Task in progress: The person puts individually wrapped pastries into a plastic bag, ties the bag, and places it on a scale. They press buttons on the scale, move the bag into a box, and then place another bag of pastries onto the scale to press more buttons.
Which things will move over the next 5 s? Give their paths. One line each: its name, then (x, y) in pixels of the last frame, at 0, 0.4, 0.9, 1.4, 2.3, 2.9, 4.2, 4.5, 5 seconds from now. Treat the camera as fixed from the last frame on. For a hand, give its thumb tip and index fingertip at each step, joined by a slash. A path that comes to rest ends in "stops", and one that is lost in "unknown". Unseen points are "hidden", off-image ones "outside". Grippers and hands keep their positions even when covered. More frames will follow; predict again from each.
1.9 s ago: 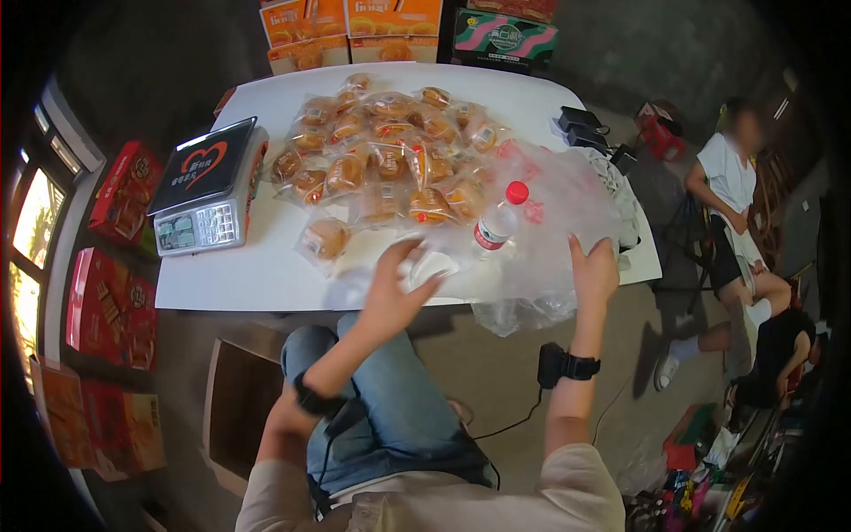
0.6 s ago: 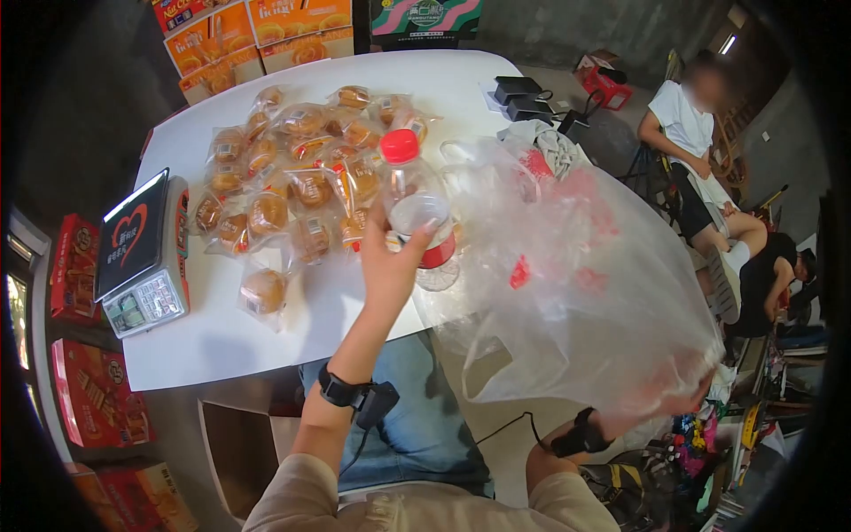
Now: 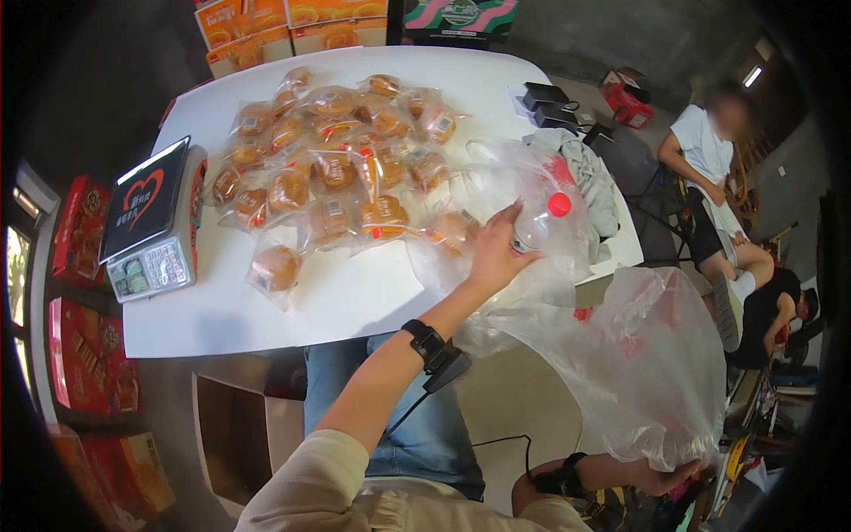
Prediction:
translucent plastic bag with red print: (632, 359) (618, 372) (605, 400) (524, 375) (347, 359) (326, 348) (223, 337) (207, 354) (224, 376)
left hand: (537, 254)/(517, 207) (485, 314)/(477, 310) (472, 355)/(479, 359) (371, 367)/(388, 356) (322, 426)/(309, 414) (262, 370)/(258, 355) (151, 387)/(167, 367) (150, 403)/(155, 381) (187, 433)/(196, 415)
right hand: (687, 454)/(700, 461) (684, 453)/(696, 459) (683, 430)/(692, 429) (668, 389)/(673, 387) (362, 459)/(381, 423) (427, 400)/(425, 409) (320, 378)/(334, 376) (323, 359)/(341, 329) (276, 372)/(274, 355)

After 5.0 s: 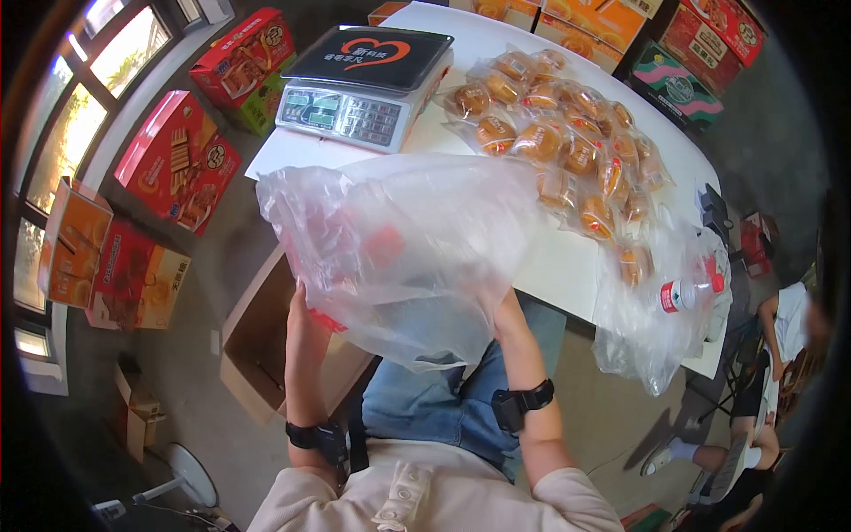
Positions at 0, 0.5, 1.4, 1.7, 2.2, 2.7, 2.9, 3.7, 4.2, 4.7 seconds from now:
translucent plastic bag with red print: (399, 253) (387, 239) (395, 239) (376, 223) (352, 181) (365, 137) (375, 167) (396, 217) (412, 208) (463, 155)
wrapped round pastry: (502, 194) (502, 194) (502, 194) (502, 194) (502, 194) hidden hidden hidden (588, 199) (470, 167)
left hand: (301, 282)/(317, 271) (467, 372)/(384, 299) (450, 354)/(361, 294) (379, 325)/(337, 277) (232, 263)/(248, 250) (237, 181)/(235, 160) (254, 184)/(251, 164) (284, 220)/(288, 211) (282, 229)/(294, 223) (400, 219)/(413, 184)
right hand: (465, 281)/(464, 265) (433, 274)/(430, 258) (495, 241)/(478, 226) (502, 220)/(484, 204) (509, 118)/(492, 104) (476, 215)/(489, 189) (487, 238)/(492, 218) (472, 245)/(476, 207) (566, 204)/(601, 175) (439, 195)/(441, 146)

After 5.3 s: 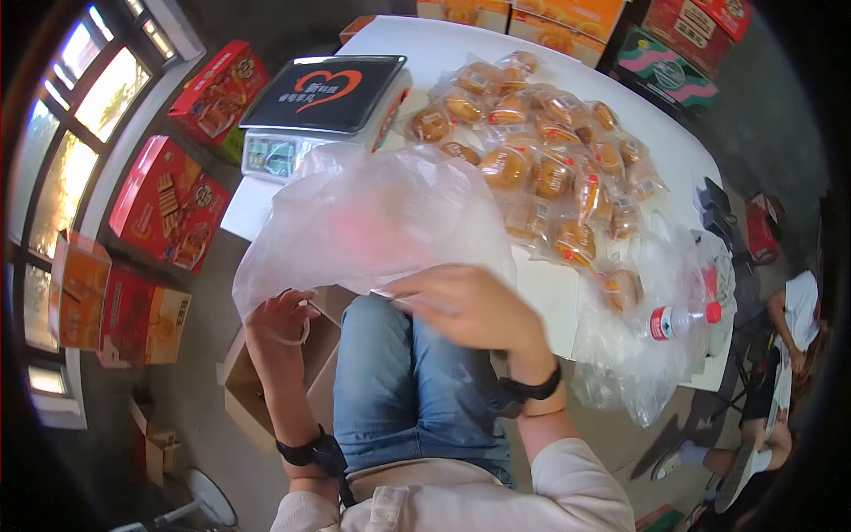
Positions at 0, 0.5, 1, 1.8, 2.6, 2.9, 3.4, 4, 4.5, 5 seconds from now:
translucent plastic bag with red print: (379, 223) (360, 246) (326, 250) (322, 239) (332, 225) (274, 241) (310, 230) (287, 250) (306, 246) (310, 245)
wrapped round pastry: (592, 198) (597, 182) (342, 322) (331, 297) hidden hidden hidden hidden hidden hidden
wrapped round pastry: (505, 168) (505, 168) (505, 168) (505, 168) (505, 168) (505, 168) (494, 165) (500, 175) (299, 335) (288, 358)
left hand: (258, 302)/(278, 287) (293, 343)/(269, 315) (264, 345)/(273, 335) (217, 313)/(227, 319) (208, 345)/(207, 298) (190, 345)/(183, 298) (216, 324)/(226, 297) (197, 368)/(188, 345) (212, 353)/(209, 335) (215, 347)/(213, 333)
right hand: (413, 311)/(402, 297) (580, 203)/(608, 182) (398, 303)/(347, 268) (368, 312)/(335, 308) (386, 246)/(376, 219) (381, 322)/(366, 306) (474, 178)/(491, 136) (485, 220)/(516, 164) (319, 318)/(284, 315) (323, 390)/(265, 320)

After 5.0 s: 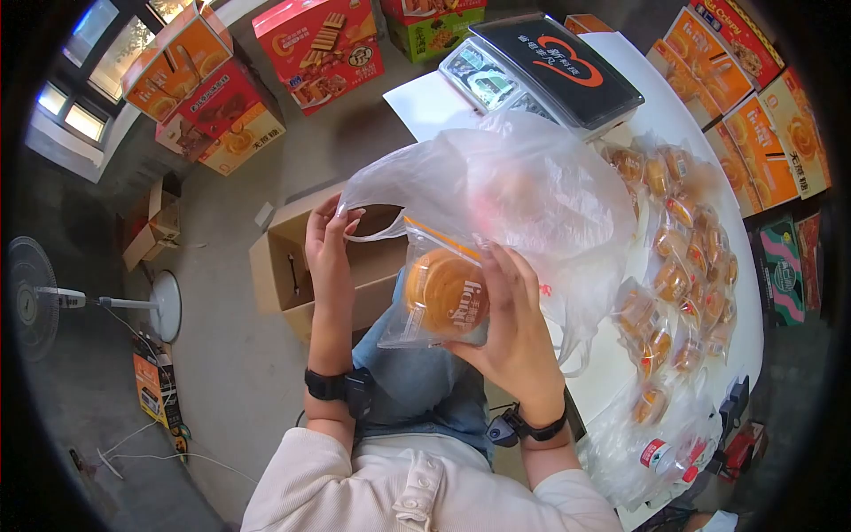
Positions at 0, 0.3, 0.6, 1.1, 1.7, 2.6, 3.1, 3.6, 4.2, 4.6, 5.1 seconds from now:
translucent plastic bag with red print: (519, 199) (517, 202) (522, 192) (562, 211) (572, 220) (573, 222) (575, 219) (585, 227) (590, 214) (591, 218) (589, 225)
wrapped round pastry: (444, 290) (444, 297) (514, 250) hidden hidden hidden hidden hidden hidden hidden hidden
wrapped round pastry: (636, 313) (636, 313) (636, 313) (636, 313) (635, 307) (640, 351) (632, 348) (573, 346) (570, 322) (604, 295) (556, 273)
left hand: (338, 213)/(339, 195) (349, 213)/(354, 208) (340, 217)/(353, 214) (358, 246)/(383, 219) (376, 226)/(395, 220) (381, 233)/(399, 220) (389, 251)/(400, 216) (481, 303)/(492, 255) (542, 289)/(553, 265) (532, 251)/(545, 243) (508, 224)/(520, 228)
right hand: (451, 340)/(481, 252) (447, 343)/(474, 260) (494, 275)/(529, 242) (544, 308)/(548, 287) (622, 328)/(656, 294) (678, 375)/(652, 326) (672, 372)/(641, 313) (628, 373)/(594, 319) (622, 344)/(590, 298) (636, 331)/(640, 278) (556, 247)/(587, 211)

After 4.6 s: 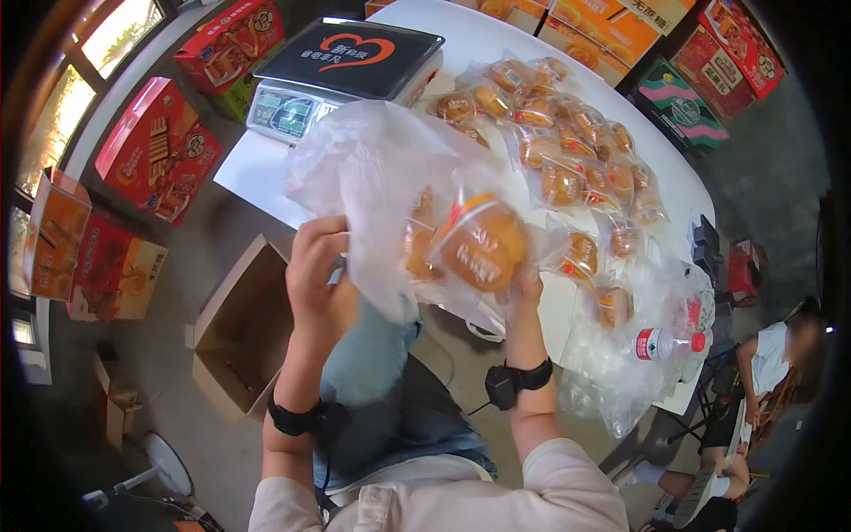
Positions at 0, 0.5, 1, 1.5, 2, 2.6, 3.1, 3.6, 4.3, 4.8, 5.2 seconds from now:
translucent plastic bag with red print: (386, 193) (374, 205) (380, 215) (362, 231) (356, 232) (342, 228) (332, 229) (334, 221) (347, 213) (353, 198) (315, 210)
wrapped round pastry: (481, 245) (416, 257) (390, 281) stops
wrapped round pastry: (577, 255) (577, 255) (557, 226) (573, 235) (451, 282) (404, 289) (377, 265) (378, 274) (374, 255) (304, 177) (286, 221)
left hand: (354, 258)/(355, 245) (291, 258)/(309, 252) (267, 280)/(279, 274) (282, 288)/(281, 277) (258, 311)/(260, 291) (234, 326)/(236, 309) (216, 335)/(212, 315) (358, 349)/(306, 323) (285, 383)/(263, 350) (276, 503)/(206, 461) (239, 446)/(217, 448)
right hand: (519, 266)/(504, 208) (396, 233)/(400, 182) (529, 231)/(549, 202) (545, 260)/(610, 222) (410, 350)/(497, 247) (389, 321)/(396, 252) (364, 302)/(377, 230) (365, 312)/(380, 245) (360, 284)/(385, 220) (296, 194)/(315, 157) (346, 225)/(340, 186)

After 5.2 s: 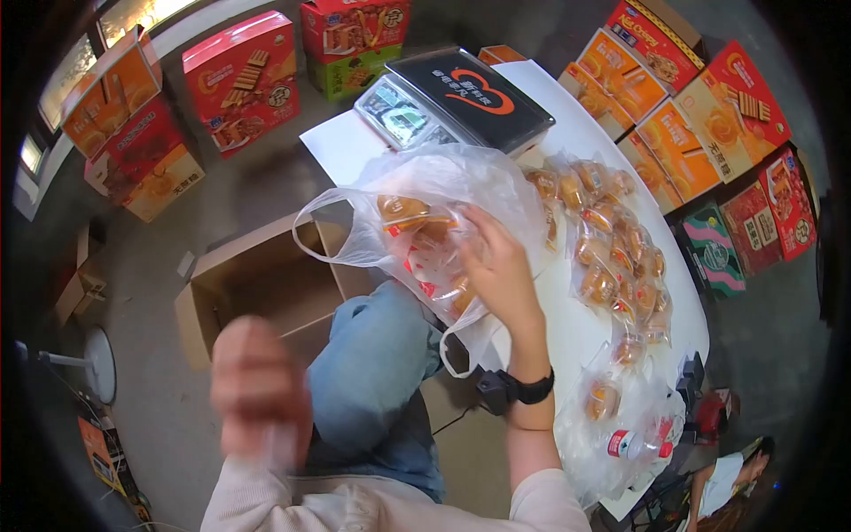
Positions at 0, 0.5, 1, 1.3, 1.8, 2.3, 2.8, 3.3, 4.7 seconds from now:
translucent plastic bag with red print: (439, 219) (439, 234) (437, 235) (435, 231) (420, 236) (421, 255) (424, 247) (435, 239) (454, 255)
wrapped round pastry: (548, 226) (545, 218) (543, 216) (571, 216) (465, 247) (459, 240) (447, 259) (417, 254) (417, 254)
left hand: (317, 409)/(308, 405) (334, 235)/(345, 268) (361, 238)/(375, 258) (376, 242)/(386, 234) (367, 296)/(376, 280) (335, 325)/(342, 291) (319, 295)/(320, 266) (328, 282)/(337, 261) (403, 294)/(406, 296)
right hand: (458, 245)/(465, 210) (549, 226)/(569, 213) (534, 237)/(563, 215) (549, 232)/(608, 220) (441, 295)/(502, 217) (469, 268)/(478, 217) (459, 298)/(477, 233) (461, 265)/(473, 246) (526, 267)/(561, 235)

